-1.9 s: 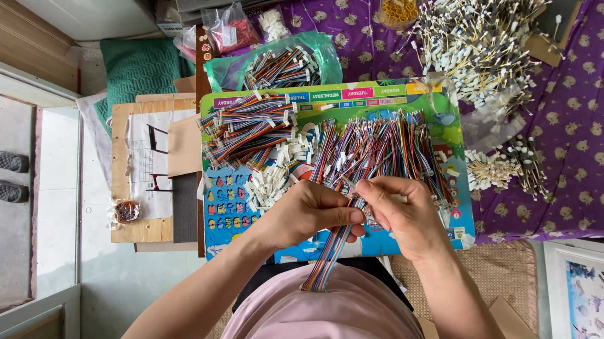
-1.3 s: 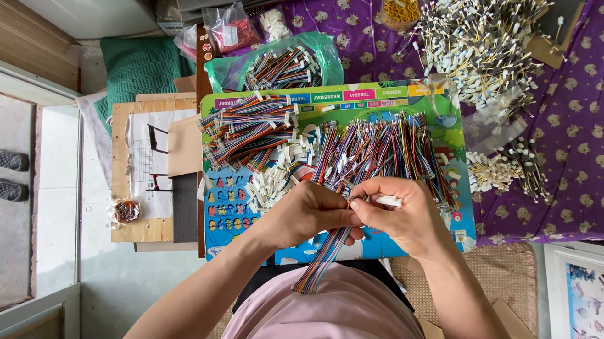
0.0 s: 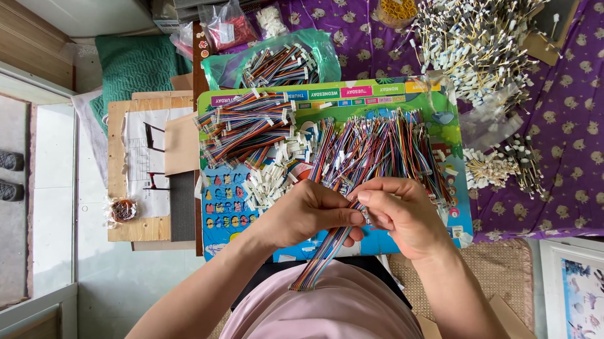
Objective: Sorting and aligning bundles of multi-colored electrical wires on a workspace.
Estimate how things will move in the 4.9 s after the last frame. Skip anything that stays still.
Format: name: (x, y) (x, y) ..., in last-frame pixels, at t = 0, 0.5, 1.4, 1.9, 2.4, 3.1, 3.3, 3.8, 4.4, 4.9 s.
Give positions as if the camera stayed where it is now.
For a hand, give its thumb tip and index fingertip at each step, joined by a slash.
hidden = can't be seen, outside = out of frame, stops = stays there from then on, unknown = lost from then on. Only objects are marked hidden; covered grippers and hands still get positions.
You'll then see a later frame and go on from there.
multicolored ribbon wire bundle: (329, 245) (325, 236) (321, 234) (318, 236) (309, 219) (303, 208) (301, 209) (292, 217) (300, 231) (303, 230)
small white plastic connector: hidden hidden hidden hidden hidden hidden (357, 194) (340, 200) (350, 215) (353, 223)
left hand: (363, 217)/(361, 231) (356, 209)/(356, 221) (351, 208)/(348, 220) (355, 203)/(357, 218) (343, 194)/(345, 214) (339, 191)/(345, 203) (335, 193)/(342, 203) (333, 209)/(334, 221) (339, 230)/(337, 235) (339, 235)/(341, 238)
right hand: (362, 197)/(352, 195) (366, 186)/(346, 186) (360, 181)/(358, 214) (342, 182)/(337, 189) (360, 169)/(355, 212) (368, 170)/(348, 172) (372, 182)/(352, 179) (352, 198)/(343, 187) (360, 218)/(344, 213) (362, 224)/(349, 213)

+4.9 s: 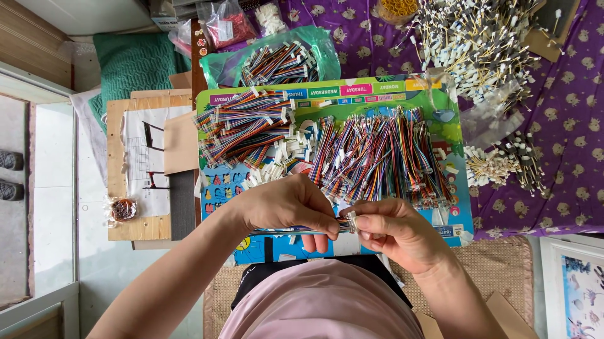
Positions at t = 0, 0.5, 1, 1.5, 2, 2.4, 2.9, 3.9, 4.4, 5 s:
left hand: (338, 235)/(341, 238) (339, 231)/(342, 234) (339, 228)/(342, 231) (342, 228)/(342, 232) (341, 229)/(344, 231) (342, 228)/(345, 229) (340, 230)/(347, 230) (338, 225)/(329, 237) (339, 228)/(329, 241) (334, 218)/(331, 234)
right hand: (362, 223)/(349, 212) (363, 223)/(347, 212) (361, 222)/(346, 210) (359, 222)/(347, 208) (361, 220)/(346, 210) (362, 219)/(346, 210) (358, 220)/(345, 209) (353, 224)/(349, 220) (348, 222)/(345, 217) (344, 221)/(342, 216)

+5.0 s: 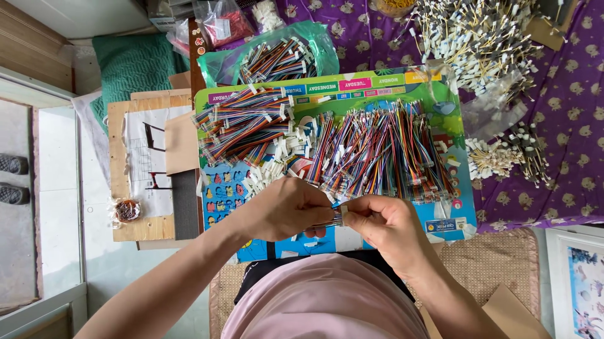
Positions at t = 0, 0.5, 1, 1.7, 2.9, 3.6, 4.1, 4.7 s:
multicolored ribbon wire bundle: (307, 222) (306, 212) (304, 211) (303, 224) (243, 139) hidden hidden hidden
multicolored ribbon wire bundle: hidden hidden hidden hidden hidden (423, 136) (350, 135) (329, 163)
left hand: (333, 213)/(331, 230) (330, 208)/(322, 223) (322, 214)/(319, 221) (328, 202)/(328, 207) (292, 156)/(287, 156) (311, 139)/(316, 133) (365, 183)/(348, 206) (340, 170)/(350, 170)
right hand: (343, 217)/(342, 212) (344, 210)/(340, 203) (343, 210)/(340, 201) (349, 213)/(343, 206) (373, 196)/(368, 194) (427, 158)/(429, 159) (359, 199)/(355, 203) (352, 216)/(364, 229)

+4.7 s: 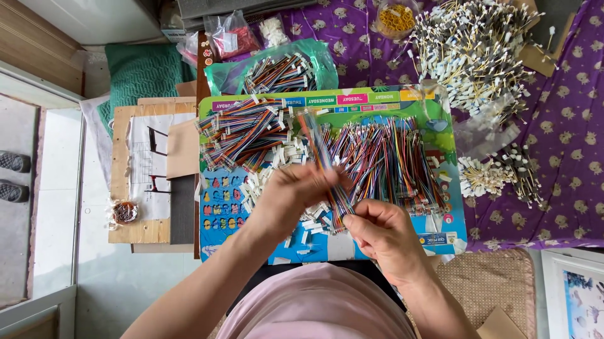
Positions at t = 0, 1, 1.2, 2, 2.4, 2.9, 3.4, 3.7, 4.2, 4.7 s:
multicolored ribbon wire bundle: (326, 169) (318, 241) (317, 237) (306, 241) (303, 236) (304, 234) (307, 241) (305, 239) (303, 243) (294, 225)
left hand: (335, 175)/(345, 176) (351, 213)/(348, 222) (349, 213)/(349, 218) (336, 216)/(338, 219) (332, 209)/(334, 212) (333, 201)/(335, 214) (341, 205)/(345, 215) (339, 209)/(341, 222) (339, 209)/(340, 223) (331, 202)/(334, 216)
right hand: (346, 221)/(357, 234) (347, 181)/(346, 199) (345, 185)/(346, 205) (343, 188)/(331, 197) (345, 181)/(330, 208) (339, 186)/(332, 203) (340, 182)/(338, 200) (339, 183)/(345, 217) (339, 188)/(339, 214) (350, 210)/(344, 183)

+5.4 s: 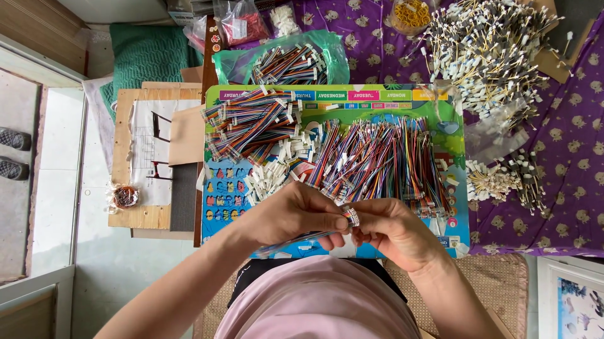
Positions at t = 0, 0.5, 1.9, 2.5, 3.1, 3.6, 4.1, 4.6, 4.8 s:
multicolored ribbon wire bundle: (302, 237) (299, 229) (303, 220) (306, 219) (315, 209) (312, 207) (256, 106) hidden hidden
multicolored ribbon wire bundle: hidden hidden hidden hidden hidden hidden hidden (407, 183) (378, 177)
small white plastic connector: (354, 217) (355, 218) (356, 215) (355, 213) (352, 207) (345, 205) (299, 100) hidden hidden
left hand: (349, 228)/(350, 233) (345, 229)/(344, 232) (346, 223)/(347, 225) (349, 214)/(351, 226) (339, 212)/(330, 227) (336, 209)/(331, 227) (297, 122)/(296, 101) (347, 179)/(351, 175) (379, 212)/(390, 220)
right hand: (355, 221)/(345, 211) (365, 218)/(351, 209) (360, 215)/(350, 210) (357, 212)/(351, 208) (353, 208)/(351, 201) (348, 207)/(344, 200) (410, 198)/(424, 200) (409, 212)/(403, 230) (394, 225)/(379, 219)

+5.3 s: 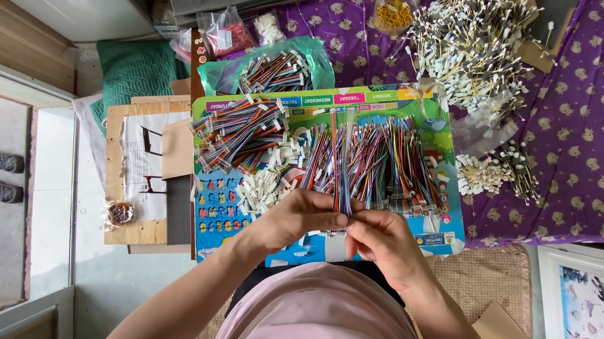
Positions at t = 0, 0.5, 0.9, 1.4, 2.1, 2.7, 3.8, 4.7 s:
multicolored ribbon wire bundle: (341, 169) (332, 184) (319, 194) (324, 221) (336, 197) (325, 238) (325, 234) (299, 222)
left hand: (346, 223)/(351, 227) (340, 198)/(350, 203) (322, 156)/(330, 165) (351, 196)/(345, 213) (349, 193)/(346, 204) (355, 205)/(348, 223) (358, 206)/(354, 216) (333, 201)/(334, 210)
right hand: (348, 225)/(348, 242) (343, 234)/(352, 252) (337, 245)/(328, 255) (358, 181)/(345, 180) (362, 190)/(350, 188) (356, 172)/(346, 207) (356, 172)/(373, 219) (354, 202)/(349, 175)

